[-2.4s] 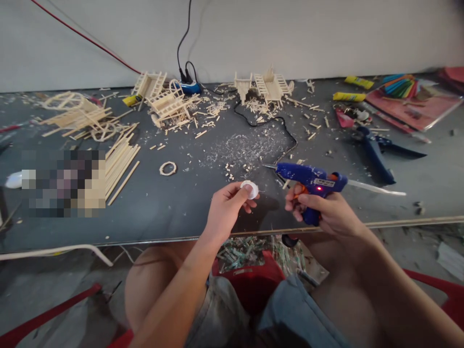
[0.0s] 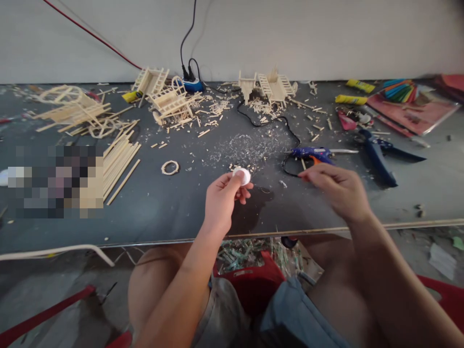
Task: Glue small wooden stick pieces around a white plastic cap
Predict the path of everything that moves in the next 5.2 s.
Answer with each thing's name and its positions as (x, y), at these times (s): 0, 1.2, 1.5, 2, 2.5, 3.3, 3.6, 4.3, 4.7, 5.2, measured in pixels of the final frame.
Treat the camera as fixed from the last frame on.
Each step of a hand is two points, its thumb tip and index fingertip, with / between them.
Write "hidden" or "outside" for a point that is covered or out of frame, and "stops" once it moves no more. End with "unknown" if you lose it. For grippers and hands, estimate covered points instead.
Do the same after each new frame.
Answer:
white plastic cap rimmed with wooden pieces: (242, 176) (216, 168) (218, 172) (241, 178) (263, 191) (265, 196) (263, 195) (267, 199) (267, 198) (264, 195)
small wooden stick piece: hidden (234, 176) (238, 179) (262, 201) (275, 194) (271, 192) (273, 190) (271, 192) (271, 192) hidden
left hand: (244, 172)/(249, 184) (215, 164)/(222, 172) (219, 167)/(224, 175) (242, 174)/(245, 180) (264, 187)/(264, 189) (268, 192)/(271, 197) (264, 192)/(264, 194) (269, 196)/(268, 196) (268, 197)/(268, 197) (264, 193)/(264, 194)
right hand: (307, 173)/(300, 176) (238, 179)/(236, 179) (242, 182)/(238, 185) (262, 201)/(265, 201) (280, 192)/(277, 190) (274, 193)/(272, 191) (276, 188)/(274, 190) (275, 192)/(272, 194) (275, 192)/(272, 194) (271, 199)/(270, 188)

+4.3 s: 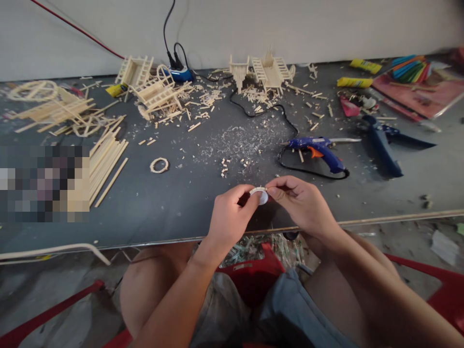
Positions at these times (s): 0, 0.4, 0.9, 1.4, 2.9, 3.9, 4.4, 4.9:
white plastic cap rimmed with wooden pieces: (260, 196) (261, 196) (257, 193) (256, 192) (256, 196) (268, 200) stops
left hand: (262, 194)/(261, 193) (261, 194)/(261, 195) (257, 190)/(257, 191) (256, 191)/(255, 184) (255, 194)/(259, 191) (263, 195)/(267, 192) stops
right hand: (268, 188)/(266, 191) (268, 189)/(265, 191) (263, 197)/(263, 184) (260, 197)/(260, 188) (261, 200)/(261, 192) (272, 193)/(268, 189) stops

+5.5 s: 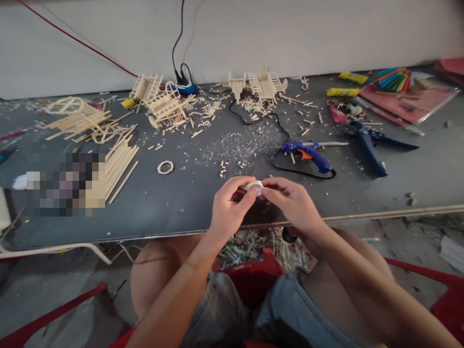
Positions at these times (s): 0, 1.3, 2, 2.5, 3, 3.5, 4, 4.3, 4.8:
white plastic cap rimmed with wooden pieces: (256, 188) (238, 180) (238, 178) (238, 180) (238, 179) (235, 178) (216, 173) (227, 183) (225, 185)
blue hot glue gun: (308, 151) (307, 150) (288, 182) (287, 183) (287, 183) (307, 153) (310, 146) stops
left hand: (256, 190)/(256, 181) (241, 178)/(244, 188) (239, 174)/(243, 188) (240, 175)/(243, 188) (239, 175)/(242, 189) (237, 175)/(241, 189) (218, 169)/(220, 182) (229, 180)/(231, 186) (227, 181)/(230, 189)
right hand: (262, 189)/(258, 187) (299, 163)/(301, 161) (268, 194)/(277, 201) (268, 194)/(275, 204) (268, 194)/(277, 204) (305, 155)/(296, 157) (287, 150)/(283, 148) (242, 164)/(238, 165) (248, 161)/(246, 164)

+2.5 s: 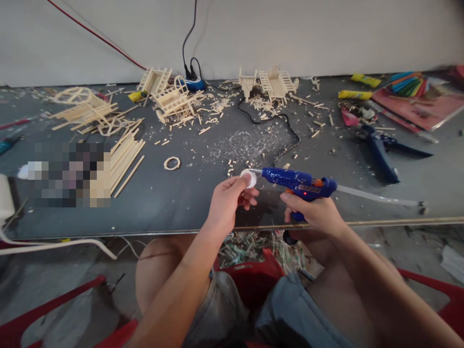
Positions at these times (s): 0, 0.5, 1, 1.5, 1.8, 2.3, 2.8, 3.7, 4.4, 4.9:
white plastic cap rimmed with wooden pieces: (249, 179) (249, 178) (245, 177) (225, 171) (236, 182) (234, 184) (250, 181) (261, 185) (264, 189) (266, 190)
blue hot glue gun: (301, 185) (300, 184) (322, 155) (325, 147) stops
small wooden stick piece: hidden hidden hidden hidden (247, 162) (255, 159) (266, 181) (270, 184) stops
left hand: (251, 174)/(253, 188) (250, 174)/(253, 189) (248, 174)/(251, 189) (228, 167)/(230, 180) (238, 178)/(240, 186) (237, 180)/(239, 189) (253, 177)/(257, 187) (265, 183)/(269, 186) (266, 186)/(265, 190) (266, 187)/(266, 189)
right hand: (278, 195)/(286, 206) (278, 195)/(287, 206) (318, 157)/(308, 159) (299, 151)/(294, 148) (250, 163)/(246, 164) (258, 160)/(255, 164) (267, 180)/(267, 180) (272, 185)/(271, 183) (275, 185)/(277, 185) (275, 185)/(276, 185)

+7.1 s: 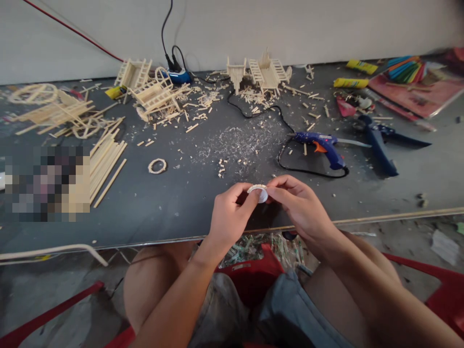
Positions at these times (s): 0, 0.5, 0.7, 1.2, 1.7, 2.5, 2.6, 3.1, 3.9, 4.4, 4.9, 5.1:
left hand: (261, 192)/(262, 192) (261, 191)/(260, 193) (261, 192)/(260, 194) (259, 191)/(252, 177) (259, 192)/(260, 191) (259, 195)/(260, 194) (259, 194)/(260, 194) (258, 194)/(259, 193) (258, 195)/(259, 191) (262, 198)/(264, 189) (261, 197)/(265, 192) (263, 199)/(267, 194)
right hand: (267, 189)/(269, 191) (267, 188)/(266, 185) (266, 190)/(266, 185) (263, 193)/(263, 190) (264, 196)/(264, 190) (263, 198)/(263, 193) (263, 198)/(263, 193) (266, 198)/(268, 184) (265, 198)/(266, 190) (270, 195)/(271, 188) (268, 198)/(267, 192) (268, 200)/(266, 195)

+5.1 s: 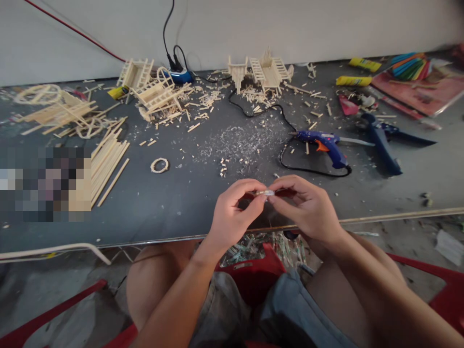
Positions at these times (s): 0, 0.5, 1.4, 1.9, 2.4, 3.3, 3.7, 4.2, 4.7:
white plastic cap rimmed with wooden pieces: (267, 194) (266, 196) (266, 194) (266, 191) (266, 189) (263, 188) (261, 188) (251, 183) (253, 183)
left hand: (265, 197)/(269, 193) (264, 195)/(267, 195) (264, 194)/(266, 193) (261, 194)/(267, 182) (262, 193)/(261, 172) (264, 191)/(260, 179) (261, 190)/(256, 177) (252, 185)/(248, 176) (253, 186)/(248, 176)
right hand: (270, 198)/(269, 193) (268, 200)/(269, 194) (268, 198)/(270, 190) (272, 193)/(274, 184) (272, 191)/(274, 182) (269, 190)/(271, 183) (266, 188)/(267, 182) (290, 169)/(289, 165) (326, 157)/(333, 146)

